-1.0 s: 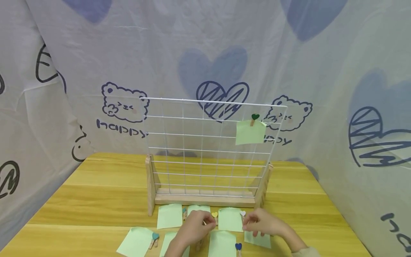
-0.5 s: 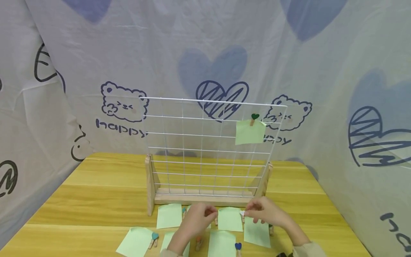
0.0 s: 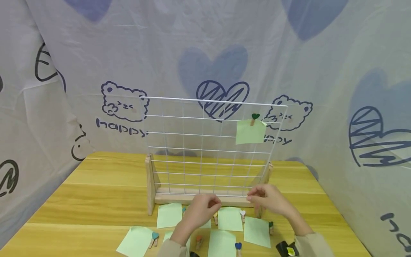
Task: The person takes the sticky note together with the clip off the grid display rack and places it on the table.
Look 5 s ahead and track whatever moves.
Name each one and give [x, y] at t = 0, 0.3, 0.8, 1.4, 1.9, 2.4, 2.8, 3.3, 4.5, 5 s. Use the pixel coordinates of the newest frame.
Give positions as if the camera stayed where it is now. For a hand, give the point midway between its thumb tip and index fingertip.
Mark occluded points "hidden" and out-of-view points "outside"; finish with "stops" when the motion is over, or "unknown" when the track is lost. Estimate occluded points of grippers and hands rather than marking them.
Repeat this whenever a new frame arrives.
left hand: [220, 201] [224, 197] [231, 191] [235, 174] [237, 161] [238, 147] [236, 137] stops
right hand: [244, 193] [246, 187] [249, 176] [250, 164] [252, 152] [258, 136] [257, 121] [250, 116] [250, 117] [251, 119]

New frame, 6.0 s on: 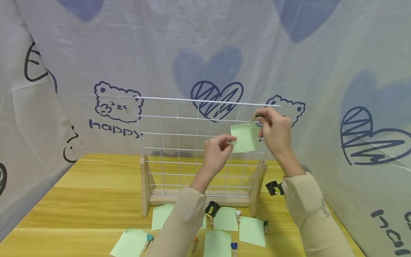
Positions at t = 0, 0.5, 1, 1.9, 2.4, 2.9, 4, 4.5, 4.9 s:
light green sticky note: [245, 138] [245, 142] [244, 146] [242, 156] [242, 164] [244, 174] [248, 190] [249, 196] [250, 202]
wooden clip with dark green heart: [256, 117] [262, 119] [266, 126] [272, 141] [271, 152] [269, 163] [268, 186] [269, 194] [272, 203]
left hand: [231, 142] [230, 146] [230, 150] [228, 160] [229, 168] [229, 176] [233, 191] [232, 196] [234, 201]
right hand: [253, 116] [258, 116] [262, 124] [267, 141] [267, 149] [266, 160] [264, 181] [265, 189] [268, 198]

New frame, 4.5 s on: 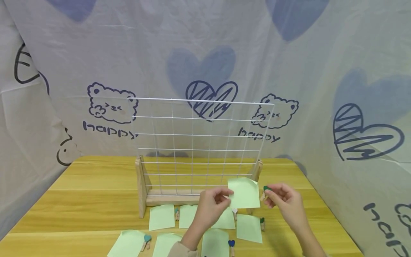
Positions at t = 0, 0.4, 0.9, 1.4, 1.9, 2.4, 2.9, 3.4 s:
light green sticky note: [244, 193] [246, 200] [248, 210] [251, 225] [252, 236] [252, 246] [254, 249] [255, 249]
wooden clip with dark green heart: [265, 191] [267, 200] [270, 211] [271, 222] [273, 233] [272, 245] [275, 250] [275, 252]
left hand: [228, 194] [230, 199] [233, 209] [238, 221] [239, 231] [240, 240] [240, 244] [240, 246]
right hand: [261, 187] [263, 195] [264, 206] [266, 216] [267, 227] [268, 236] [270, 240] [269, 240]

